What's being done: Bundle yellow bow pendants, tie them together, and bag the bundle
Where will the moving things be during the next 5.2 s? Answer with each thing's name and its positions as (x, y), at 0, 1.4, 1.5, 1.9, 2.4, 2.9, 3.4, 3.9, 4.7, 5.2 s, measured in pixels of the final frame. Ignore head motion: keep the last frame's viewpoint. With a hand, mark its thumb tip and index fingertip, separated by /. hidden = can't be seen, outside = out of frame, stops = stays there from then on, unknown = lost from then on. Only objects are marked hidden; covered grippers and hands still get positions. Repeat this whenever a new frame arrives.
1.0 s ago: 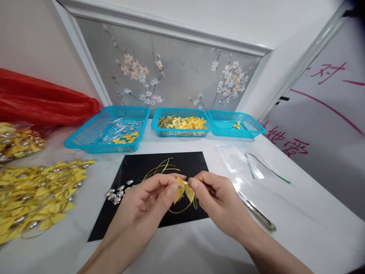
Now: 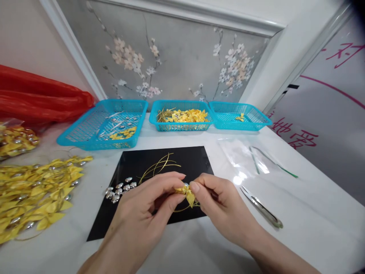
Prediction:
left hand: (177, 195)/(186, 188) (176, 190)/(182, 194) (179, 189)/(183, 195) (181, 191)/(187, 195) (178, 192)/(185, 192) (178, 192)/(185, 191) (178, 192)/(185, 192) (178, 192)/(185, 195) (175, 189)/(179, 191) unknown
right hand: (192, 186)/(200, 205) (188, 193)/(189, 204) (189, 192)/(188, 203) (190, 191)/(190, 201) (190, 190)/(190, 200) (190, 191)/(190, 200) (189, 193)/(190, 201) (190, 192)/(190, 201) (202, 177)/(195, 180) (107, 156)/(106, 160)

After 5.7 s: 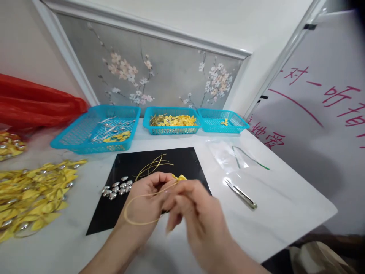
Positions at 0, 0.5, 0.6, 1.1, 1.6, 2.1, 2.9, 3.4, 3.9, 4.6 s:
yellow bow pendant with gold cord: (179, 180) (180, 181) (181, 182) (183, 182) (183, 182) (183, 181) (184, 182) (182, 183) (181, 187) (180, 190)
right hand: (180, 201)/(165, 201) (195, 194)/(185, 186) (195, 194)/(184, 187) (195, 192)/(186, 189) (195, 187)/(186, 189) (196, 191)/(187, 197) (196, 189)/(187, 195) (193, 183)/(185, 187) (190, 187)/(185, 191) (190, 188)/(188, 190)

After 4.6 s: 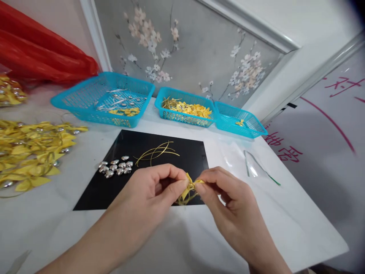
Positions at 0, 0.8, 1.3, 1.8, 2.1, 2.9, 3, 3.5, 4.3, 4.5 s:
yellow bow pendant with gold cord: (189, 186) (194, 186) (197, 184) (194, 183) (191, 184) (180, 183) (180, 180) (185, 176) (184, 179) (183, 178)
left hand: (191, 179)/(192, 191) (189, 184)/(193, 191) (185, 185)/(196, 193) (194, 179)/(192, 179) (192, 180)/(190, 177) (186, 182)/(180, 172) (185, 179)/(179, 170) (188, 176)/(179, 167) (184, 179)/(178, 173) (183, 180)/(177, 174)
right hand: (202, 187)/(198, 189) (198, 178)/(194, 192) (202, 175)/(201, 188) (207, 181)/(200, 188) (202, 182)/(196, 186) (194, 175)/(184, 185) (198, 172)/(187, 181) (204, 171)/(195, 178) (214, 170)/(201, 178) (255, 196)/(244, 219)

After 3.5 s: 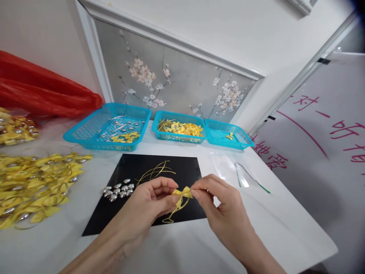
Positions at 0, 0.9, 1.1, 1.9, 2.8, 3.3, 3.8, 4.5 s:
yellow bow pendant with gold cord: (182, 195) (182, 198) (181, 198) (184, 201) (188, 193) (188, 193) (184, 188) (188, 192)
left hand: (185, 195)/(178, 187) (182, 197)/(178, 192) (181, 198)/(177, 193) (184, 199)/(179, 194) (186, 199)/(188, 188) (183, 194)/(186, 196) (174, 191)/(186, 191) (183, 195)/(188, 202)
right hand: (197, 190)/(190, 196) (202, 189)/(193, 197) (225, 207)/(217, 223) (219, 199)/(208, 196) (192, 190)/(200, 209) (191, 212)/(193, 220) (201, 220)/(192, 234) (207, 173)/(205, 188)

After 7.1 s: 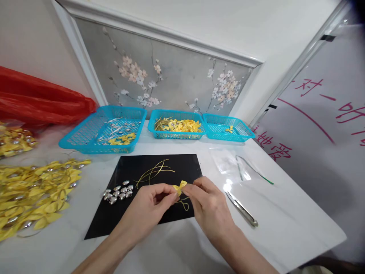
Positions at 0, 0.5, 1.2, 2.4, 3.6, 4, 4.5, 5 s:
yellow bow pendant with gold cord: (180, 189) (180, 192) (181, 193) (181, 191) (177, 192) (182, 194) (176, 188) (189, 211)
left hand: (182, 193)/(183, 199) (179, 190)/(180, 197) (181, 193)/(183, 201) (178, 189)/(173, 201) (170, 187)/(171, 198) (176, 191)/(174, 198) (177, 187)/(171, 196) (189, 211)/(186, 216)
right hand: (193, 189)/(182, 191) (196, 191)/(182, 195) (189, 195)/(180, 200) (226, 167)/(226, 169) (230, 176)/(223, 174) (231, 175)/(224, 173) (243, 194)/(234, 192) (251, 174)/(241, 172)

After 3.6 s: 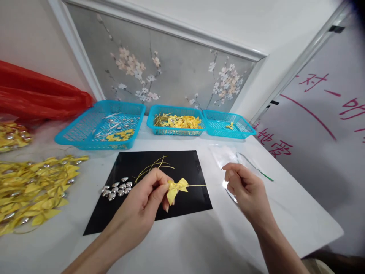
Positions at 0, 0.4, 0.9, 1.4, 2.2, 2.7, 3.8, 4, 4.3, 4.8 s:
yellow bow pendant with gold cord: (176, 189) (181, 191) (175, 185) (189, 208) (188, 205) (179, 200) (188, 197) stops
metal thread snips: (233, 198) (233, 198) (233, 198) (233, 198) (233, 198) (233, 198) (210, 214) (204, 208) (202, 206) (201, 206)
left hand: (169, 184)/(170, 195) (175, 188)/(173, 195) (176, 184)/(170, 193) (188, 208)/(185, 213) (186, 207)/(182, 213) (180, 198)/(183, 204) (189, 202)/(186, 196) (187, 201)/(186, 197) (185, 201)/(183, 197) (190, 202)/(186, 199)
right hand: (230, 173)/(224, 171) (232, 172)/(225, 170) (245, 191)/(235, 189) (252, 171)/(242, 169) (261, 182)/(247, 176) (263, 168)/(257, 162) (214, 223)/(200, 210) (208, 213)/(198, 199) (205, 211)/(197, 196) (205, 208)/(194, 198)

